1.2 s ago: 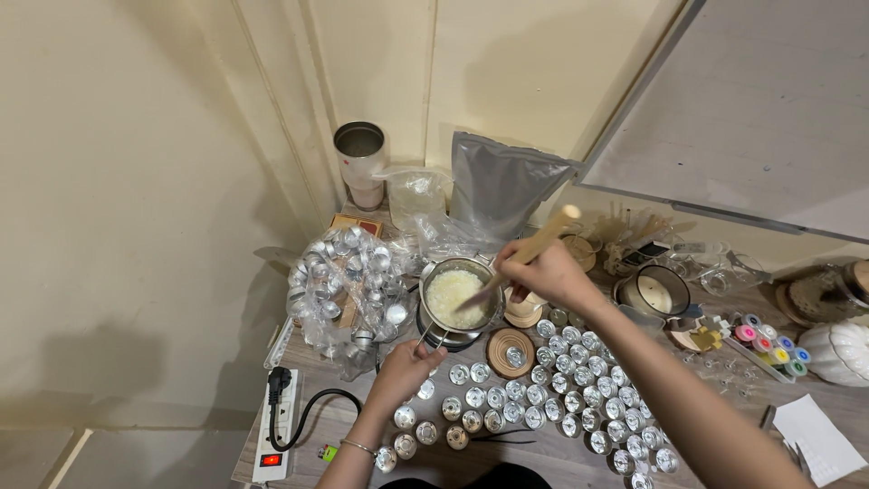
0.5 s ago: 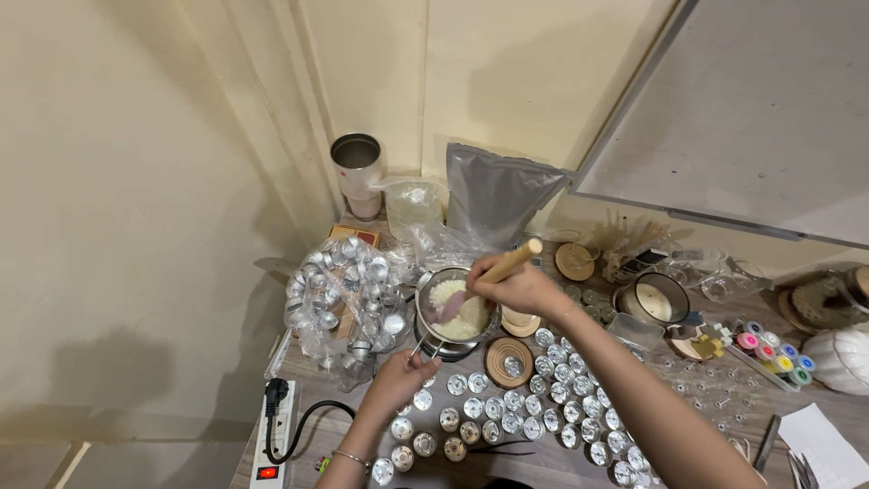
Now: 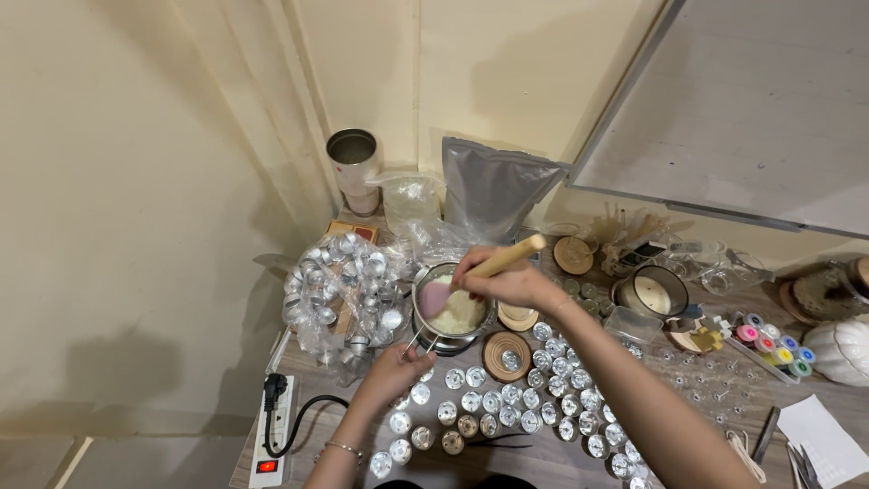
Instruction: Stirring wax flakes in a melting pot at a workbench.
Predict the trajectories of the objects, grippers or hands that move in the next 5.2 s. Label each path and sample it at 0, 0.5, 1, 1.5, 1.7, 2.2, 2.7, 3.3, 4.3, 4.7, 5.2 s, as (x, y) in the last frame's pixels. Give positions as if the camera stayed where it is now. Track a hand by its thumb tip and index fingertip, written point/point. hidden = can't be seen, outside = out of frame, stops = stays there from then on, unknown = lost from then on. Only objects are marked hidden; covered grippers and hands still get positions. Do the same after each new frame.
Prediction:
pink silicone spatula with wooden handle: (482, 270) (486, 281) (495, 285) (501, 301) (498, 314) (514, 302) (501, 282) (485, 273) (487, 277) (500, 291) (500, 278)
right hand: (464, 283)/(460, 284) (471, 283)/(467, 281) (475, 282)/(474, 285) (484, 291)/(477, 292) (480, 303)/(476, 303) (495, 290)/(491, 293) (487, 273)/(484, 274) (466, 281)/(464, 284) (473, 282)/(473, 284) (485, 297)/(491, 303) (481, 283)/(485, 290)

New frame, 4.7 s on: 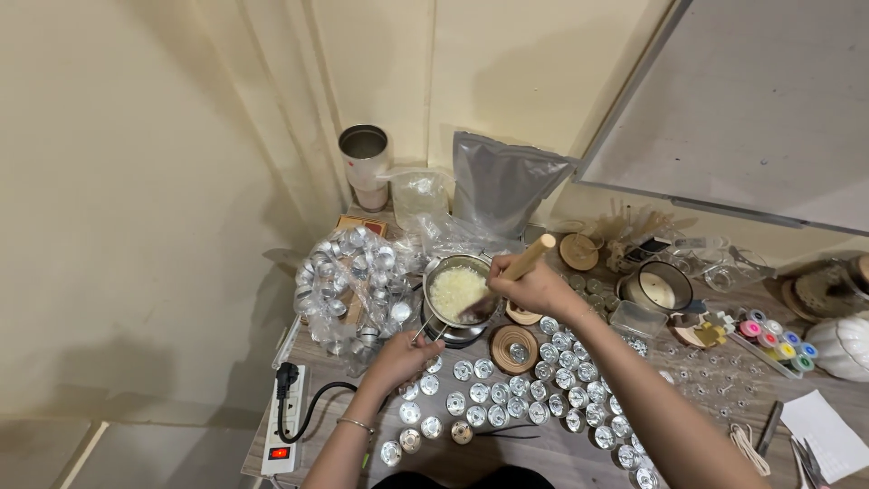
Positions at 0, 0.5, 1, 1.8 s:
pink silicone spatula with wooden handle: (508, 276) (508, 263) (501, 258) (495, 254)
right hand: (493, 282)/(498, 288) (489, 268)/(492, 275) (485, 265)/(487, 271) (479, 258)/(482, 262)

